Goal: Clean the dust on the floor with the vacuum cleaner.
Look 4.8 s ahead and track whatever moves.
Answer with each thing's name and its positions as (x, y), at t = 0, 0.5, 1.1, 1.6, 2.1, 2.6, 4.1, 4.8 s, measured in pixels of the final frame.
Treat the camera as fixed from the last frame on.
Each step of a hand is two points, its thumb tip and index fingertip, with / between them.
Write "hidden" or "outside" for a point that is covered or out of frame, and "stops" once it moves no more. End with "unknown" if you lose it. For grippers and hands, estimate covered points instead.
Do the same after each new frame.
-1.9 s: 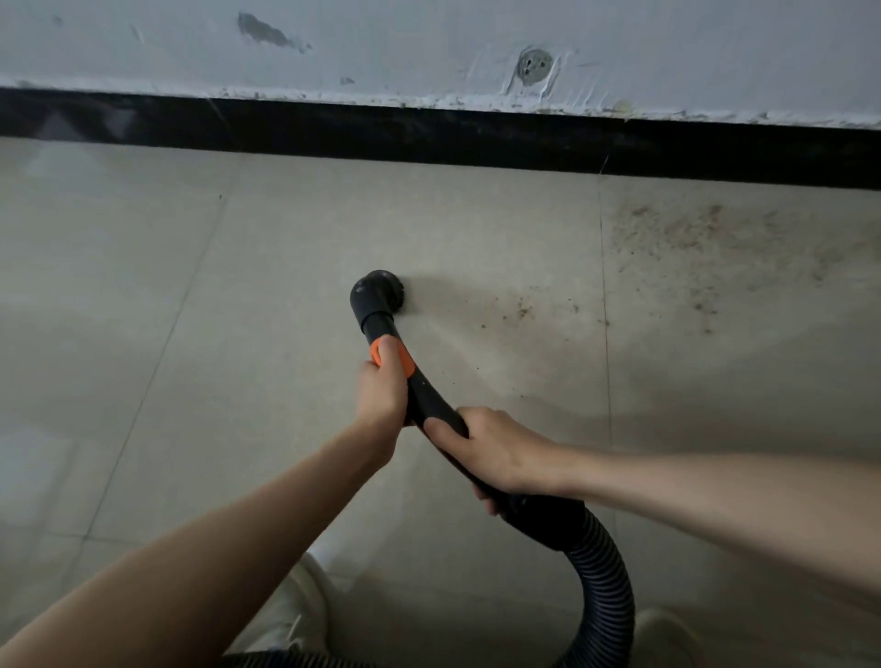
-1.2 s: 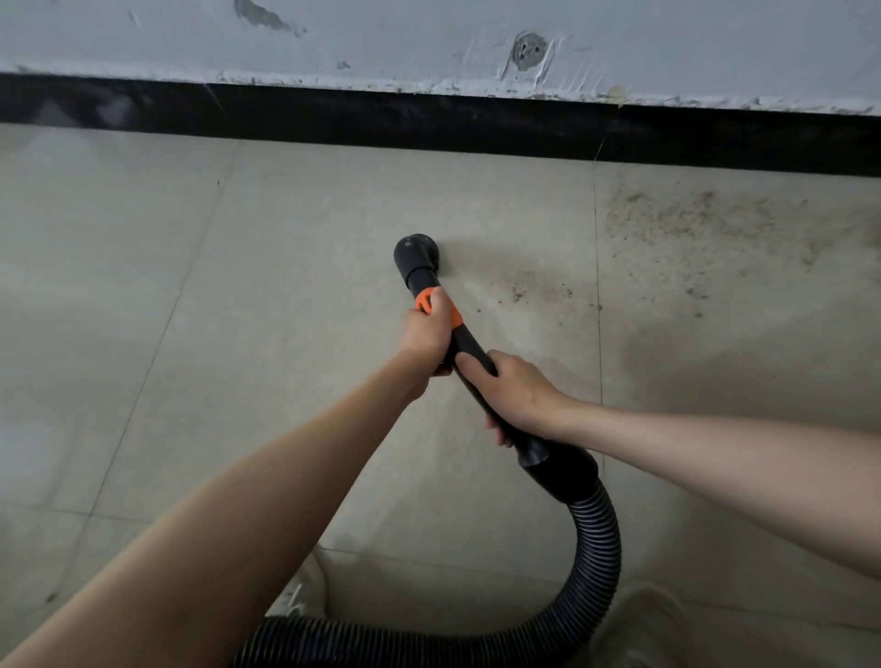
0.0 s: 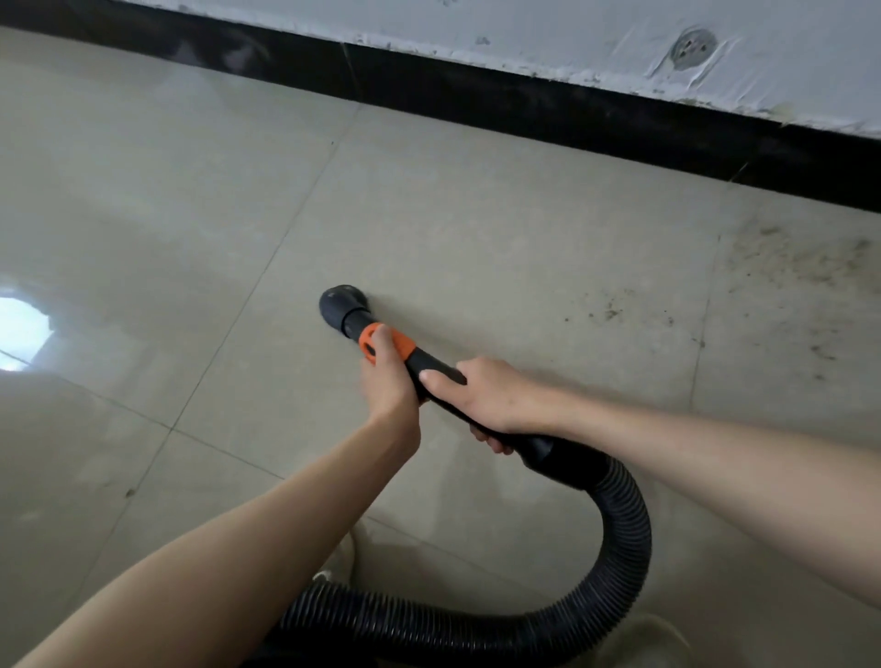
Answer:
black vacuum hose with orange-collared handle and brush nozzle: (429, 369) (578, 373) (714, 410) (759, 427) (703, 461) (629, 451) (665, 589) outside
left hand: (384, 332)/(402, 342) (561, 316)/(566, 339) (717, 342)/(707, 386) (770, 359)/(757, 413) (757, 375)/(727, 422) (661, 371)/(651, 415) (673, 488)/(681, 548) (792, 618)/outside
right hand: (418, 373)/(452, 405) (569, 375)/(575, 420) (708, 408)/(692, 461) (760, 421)/(718, 480) (723, 430)/(659, 492) (639, 435)/(602, 483) (661, 564)/(629, 623) outside

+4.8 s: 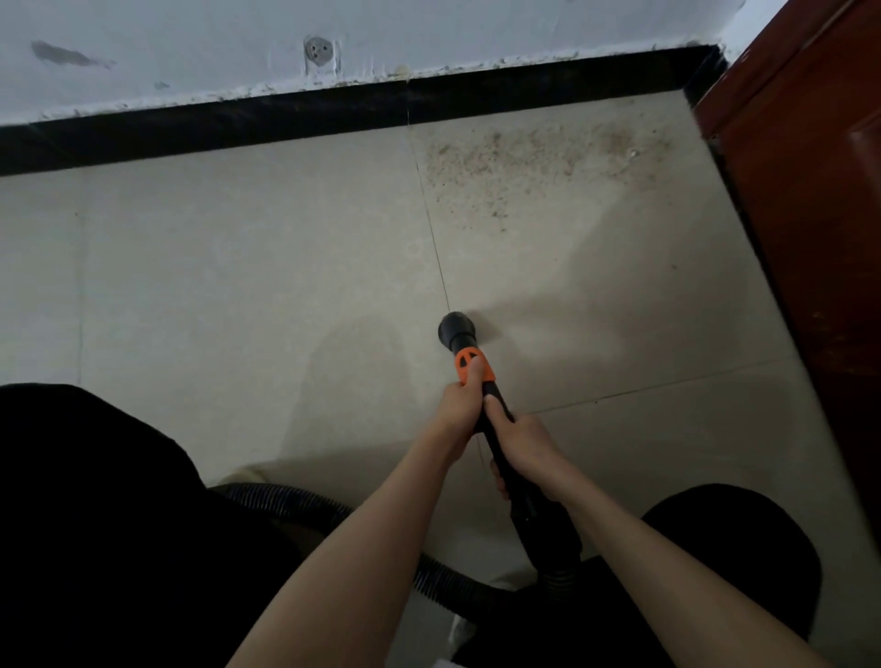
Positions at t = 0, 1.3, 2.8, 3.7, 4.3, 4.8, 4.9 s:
black vacuum hose with orange-collared handle and brush nozzle: (491, 399) (536, 194) (468, 185) (469, 198) (530, 198) (544, 187) (529, 194)
left hand: (481, 359)/(492, 392) (507, 32)/(527, 102) (430, 103)/(448, 133) (442, 143)/(450, 178) (501, 140)/(508, 172) (529, 126)/(531, 161) (513, 136)/(515, 169)
right hand: (483, 397)/(484, 439) (562, 258)/(544, 301) (487, 211)/(496, 215) (486, 214)/(496, 221) (538, 215)/(555, 223) (546, 200)/(560, 219) (533, 210)/(546, 226)

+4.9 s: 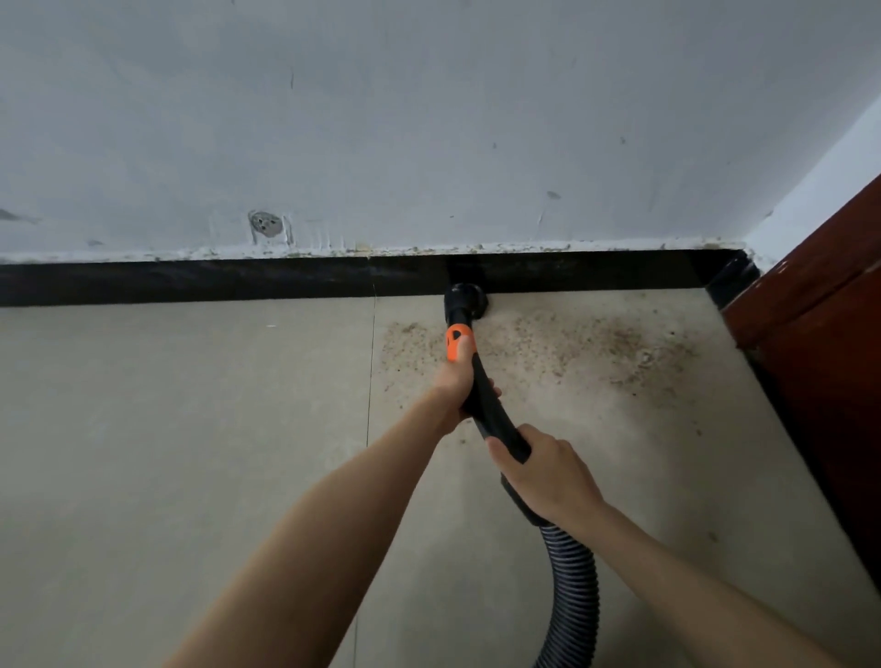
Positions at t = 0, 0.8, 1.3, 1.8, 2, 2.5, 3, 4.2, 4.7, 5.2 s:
black vacuum hose with orange-collared handle and brush nozzle: (489, 408) (417, 440) (472, 437) (520, 435) (509, 428) (423, 436) (435, 460) (496, 434) (421, 444) (437, 495)
left hand: (472, 333)/(481, 366) (379, 358)/(393, 390) (447, 350)/(456, 387) (507, 351)/(511, 387) (494, 346)/(503, 382) (384, 353)/(397, 387) (400, 378)/(415, 415) (483, 354)/(486, 389) (390, 378)/(399, 403) (403, 425)/(413, 444)
right hand: (487, 436)/(507, 460) (415, 466)/(445, 482) (470, 461)/(492, 483) (517, 455)/(531, 480) (505, 447)/(519, 472) (421, 453)/(445, 476) (430, 474)/(459, 507) (487, 439)/(500, 473) (421, 457)/(444, 490) (439, 517)/(458, 539)

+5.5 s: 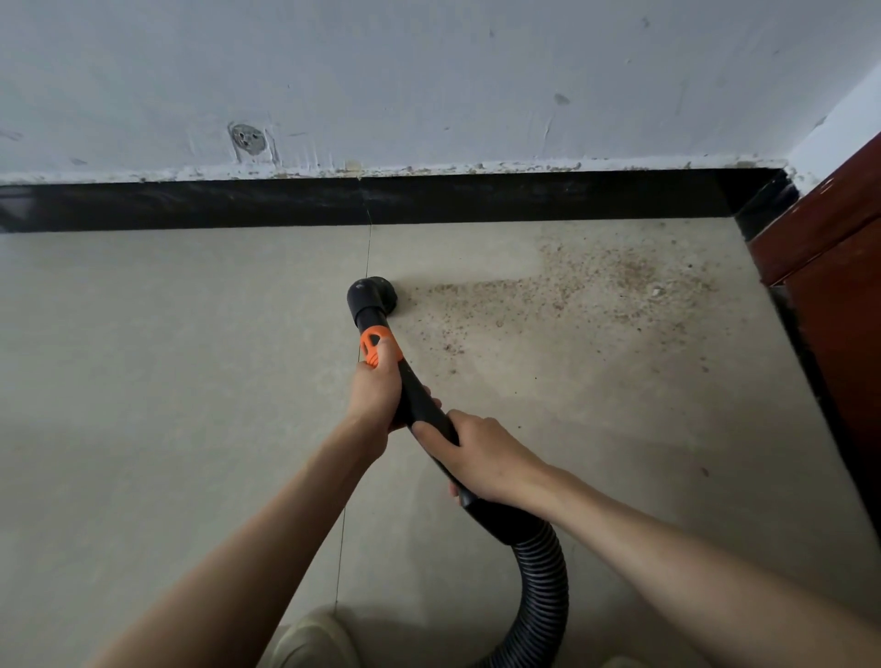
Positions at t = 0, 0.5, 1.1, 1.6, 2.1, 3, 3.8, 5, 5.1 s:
black vacuum hose with orange-collared handle and brush nozzle: (421, 408) (477, 402) (537, 394) (478, 353) (434, 409) (475, 439) (545, 418) (489, 455) (504, 447)
left hand: (392, 342)/(402, 364) (459, 327)/(463, 356) (529, 317)/(533, 350) (462, 280)/(469, 317) (404, 337)/(413, 367) (450, 367)/(456, 391) (541, 344)/(543, 376) (466, 386)/(476, 411) (484, 377)/(492, 406)
right hand: (410, 423)/(439, 452) (462, 415)/(485, 447) (522, 403)/(540, 428) (461, 359)/(485, 394) (423, 423)/(455, 449) (461, 453)/(488, 485) (528, 426)/(541, 462) (473, 471)/(507, 514) (486, 465)/(516, 505)

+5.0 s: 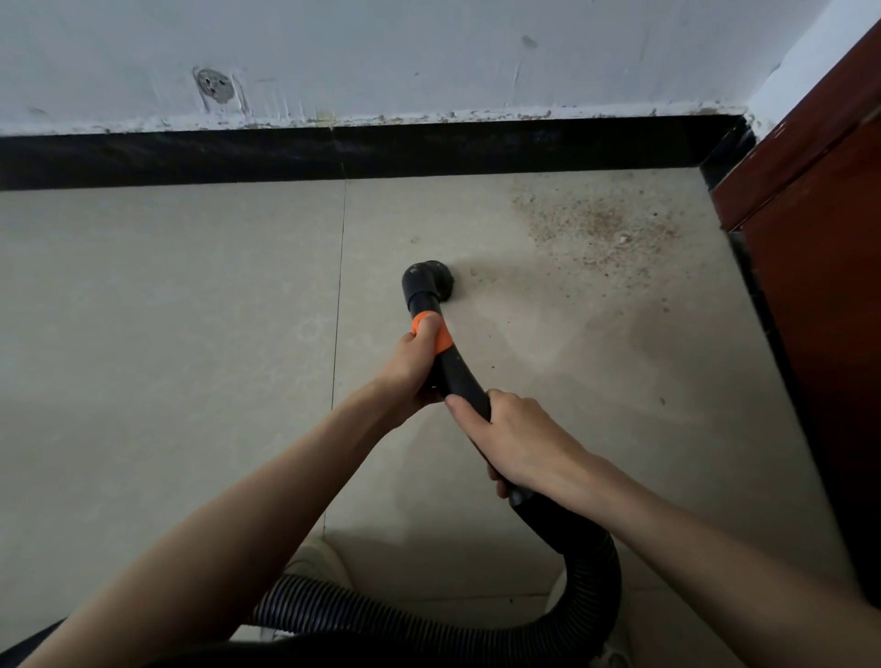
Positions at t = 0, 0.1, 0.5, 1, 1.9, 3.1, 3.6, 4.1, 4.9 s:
black vacuum hose with orange-collared handle and brush nozzle: (461, 383) (475, 376) (522, 359) (471, 383) (518, 388) (480, 368) (483, 296) (412, 341) (354, 424)
left hand: (440, 323)/(450, 347) (457, 315)/(465, 343) (514, 293)/(521, 334) (448, 315)/(459, 343) (503, 324)/(509, 352) (461, 313)/(471, 348) (478, 232)/(484, 262) (455, 232)/(455, 258) (444, 396)/(432, 409)
right hand: (445, 393)/(477, 432) (457, 387)/(486, 424) (505, 366)/(526, 407) (458, 393)/(485, 429) (507, 394)/(519, 432) (472, 370)/(488, 416) (479, 292)/(485, 337) (533, 266)/(513, 299) (513, 412)/(500, 383)

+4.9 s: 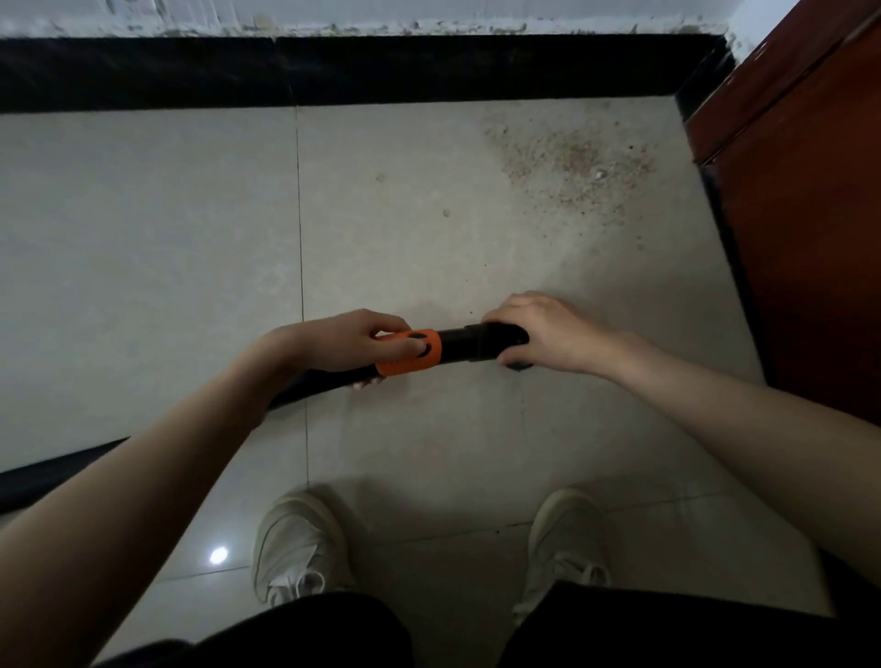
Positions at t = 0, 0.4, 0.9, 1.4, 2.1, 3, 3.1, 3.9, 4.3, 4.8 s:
black vacuum hose with orange-collared handle and brush nozzle: (330, 379) (300, 392) (314, 404) (351, 423) (398, 377) (315, 320) (318, 320) (406, 212) (447, 171) (429, 217)
left hand: (425, 343)/(412, 358) (402, 375)/(397, 381) (416, 384)/(418, 378) (456, 414)/(458, 409) (506, 346)/(491, 358) (409, 282)/(404, 292) (412, 278)/(406, 292) (441, 33)/(447, 89) (414, 3)/(443, 66) (364, 103)/(399, 143)
right hand: (495, 357)/(480, 328) (482, 388)/(472, 359) (503, 393)/(493, 370) (538, 436)/(528, 401) (569, 355)/(555, 320) (482, 284)/(466, 264) (487, 286)/(471, 265) (419, 226)/(399, 267) (444, 228)/(455, 238) (463, 242)/(473, 263)

